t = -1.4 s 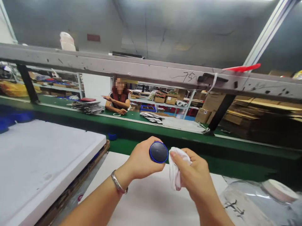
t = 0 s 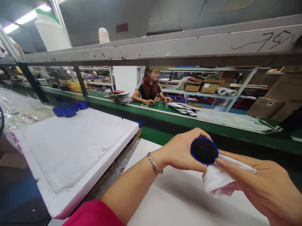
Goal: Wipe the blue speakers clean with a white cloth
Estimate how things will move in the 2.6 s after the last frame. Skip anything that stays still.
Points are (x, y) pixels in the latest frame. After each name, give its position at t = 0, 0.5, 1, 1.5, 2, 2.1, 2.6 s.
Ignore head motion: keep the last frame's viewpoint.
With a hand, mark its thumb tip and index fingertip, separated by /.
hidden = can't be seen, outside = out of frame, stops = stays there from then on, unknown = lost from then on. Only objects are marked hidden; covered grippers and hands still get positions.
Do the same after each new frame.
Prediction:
white cloth: (220, 177) (215, 174) (217, 175) (219, 175) (214, 174) (216, 175) (218, 175)
left hand: (212, 170)/(210, 145) (208, 170)/(206, 145) stops

